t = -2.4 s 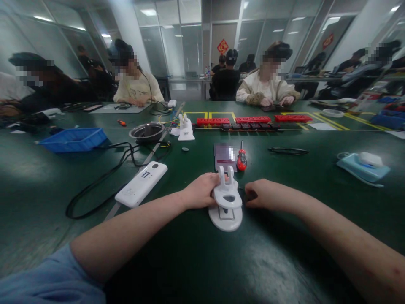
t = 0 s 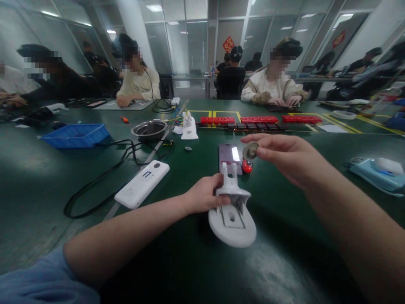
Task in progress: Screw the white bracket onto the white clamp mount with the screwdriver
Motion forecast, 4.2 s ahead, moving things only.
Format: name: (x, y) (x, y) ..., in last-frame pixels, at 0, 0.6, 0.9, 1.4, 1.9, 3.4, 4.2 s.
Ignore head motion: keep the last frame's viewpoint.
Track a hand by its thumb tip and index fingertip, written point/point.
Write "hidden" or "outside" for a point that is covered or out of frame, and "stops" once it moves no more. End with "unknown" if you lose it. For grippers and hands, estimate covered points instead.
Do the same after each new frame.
white clamp mount: (232, 215) (231, 187) (232, 191) (232, 189) (234, 192) (233, 191) (233, 194)
round metal washer: (251, 151) (226, 174) (228, 176) (227, 178) stops
left hand: (235, 201)/(234, 184) (226, 186)/(223, 187) (222, 185)/(220, 193) (223, 184)/(220, 193) (224, 184)/(219, 194) (223, 185)/(221, 193) (230, 197)/(236, 186)
right hand: (253, 152)/(253, 155) (234, 180)/(237, 182) (235, 179)/(230, 161) (244, 189)/(248, 188) (257, 206)/(262, 204) (240, 187)/(239, 189) (232, 185)/(227, 149)

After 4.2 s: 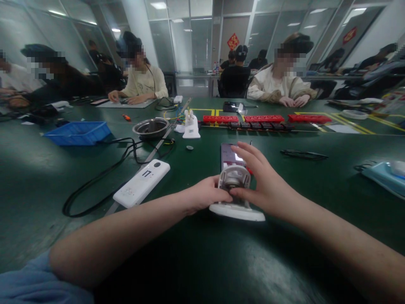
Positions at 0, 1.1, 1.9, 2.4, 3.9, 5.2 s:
white clamp mount: (236, 198) (238, 195) (234, 188) (235, 187) (237, 188) (230, 181)
red and black screwdriver: (251, 169) (281, 156) outside outside outside (344, 246)
left hand: (232, 200)/(238, 188) (235, 195)/(237, 186) (231, 189)/(231, 180) (232, 189)/(233, 180) (230, 190)/(233, 181) (228, 187)/(230, 177)
right hand: (235, 187)/(230, 149) (283, 151)/(276, 144) unknown

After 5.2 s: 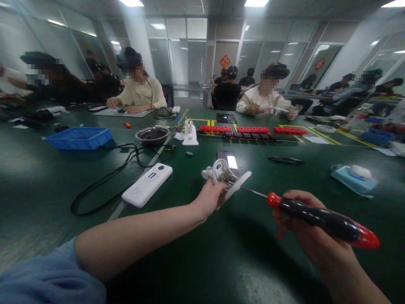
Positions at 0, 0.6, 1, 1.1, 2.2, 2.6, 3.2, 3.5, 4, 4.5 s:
white clamp mount: (228, 179) (228, 179) (228, 178) (229, 179) (230, 179) (230, 179) (229, 184) (230, 187) (230, 187) (245, 220)
white forked bracket: (208, 174) (208, 174) (207, 174) (207, 174) (208, 172) (208, 173) (210, 176) (216, 178) (227, 180) (239, 183)
red and black screwdriver: (304, 213) (301, 212) (301, 208) (301, 211) (304, 213) (303, 214) (311, 211) (315, 214) (286, 176) (273, 159)
left hand: (226, 184)/(227, 176) (227, 183)/(228, 176) (227, 182)/(227, 174) (227, 182)/(228, 175) (227, 183)/(228, 175) (228, 183)/(229, 175) (222, 178)/(231, 182) (222, 177)/(232, 180) (220, 175)/(230, 178) (241, 213)/(248, 192)
right hand: (308, 228)/(286, 196) (319, 218)/(320, 201) (324, 216)/(344, 191) (322, 215)/(344, 191) (312, 215)/(345, 189) (314, 215)/(340, 193) (324, 209)/(328, 205) (332, 211)/(329, 207) unknown

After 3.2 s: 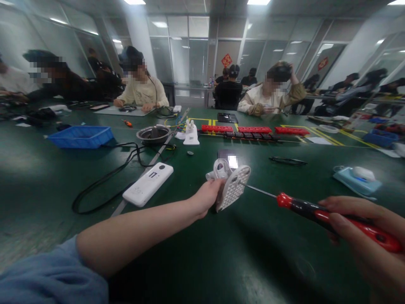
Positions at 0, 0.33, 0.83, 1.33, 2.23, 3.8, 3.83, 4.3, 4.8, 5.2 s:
white clamp mount: (230, 184) (231, 187) (231, 187) (246, 220) (239, 217) (338, 221) (338, 221) (338, 221) (338, 221) (332, 224)
white forked bracket: (211, 176) (217, 177) (228, 180) (239, 184) (240, 188) (385, 185) (358, 187) (193, 197) (165, 195) (165, 195)
red and black screwdriver: (313, 213) (317, 215) (288, 177) (274, 160) (257, 170) stops
left hand: (223, 178)/(232, 182) (223, 177)/(233, 180) (221, 175)/(231, 178) (242, 214)/(249, 193) (213, 175)/(215, 165) (247, 232)/(258, 215) (250, 243)/(263, 228) outside/(273, 271) (254, 303)/(270, 270) (256, 291)/(271, 264)
right hand: (328, 212)/(331, 207) (336, 213)/(333, 210) unknown

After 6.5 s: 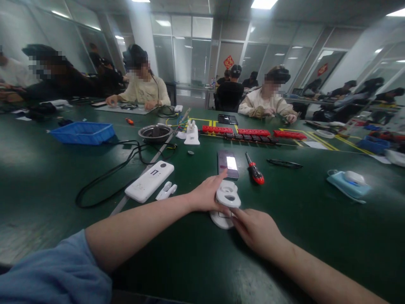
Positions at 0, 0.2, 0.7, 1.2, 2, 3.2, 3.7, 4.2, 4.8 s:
white forked bracket: (166, 192) (166, 192) (166, 192) (166, 192) (166, 192) (162, 197) (249, 167) (231, 182) (230, 186)
left hand: (229, 217)/(228, 170) (228, 214)/(228, 170) (232, 212)/(230, 171) (230, 206)/(226, 178) (233, 205)/(235, 183) unknown
right hand: (237, 221)/(233, 220) (228, 209)/(232, 216) (230, 213)/(232, 217) (256, 188)/(250, 188) (254, 203)/(243, 193) (152, 191)/(158, 190) (242, 157)/(242, 154) (224, 174)/(224, 173) (225, 172)/(224, 176)

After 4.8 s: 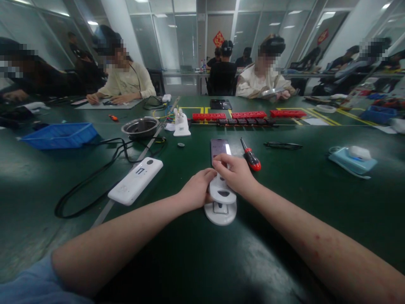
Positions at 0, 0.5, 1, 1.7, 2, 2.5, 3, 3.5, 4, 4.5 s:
white clamp mount: (221, 202) (220, 201) (221, 202) (224, 194) (220, 176) (218, 192) (221, 190) (221, 187) (221, 182) (221, 182)
white forked bracket: (221, 177) (221, 176) (224, 173) (220, 162) (219, 161) (218, 158) (216, 157) (215, 156) stops
round metal washer: (244, 190) (244, 190) (244, 190) (264, 139) (218, 162) (216, 171) (217, 170) stops
left hand: (220, 196)/(223, 177) (221, 197)/(221, 179) (221, 198)/(223, 175) (223, 180)/(215, 178) (217, 162)/(215, 174) (216, 180)/(214, 180) (213, 178)/(212, 180) (213, 175)/(211, 178) stops
right hand: (213, 163)/(213, 168) (215, 163)/(215, 168) (237, 163)/(242, 168) (258, 141)/(254, 146) (227, 169)/(225, 170) (220, 173)/(216, 165) (226, 172)/(214, 159) (224, 172)/(220, 159) (237, 176)/(242, 177) (239, 176)/(241, 180)

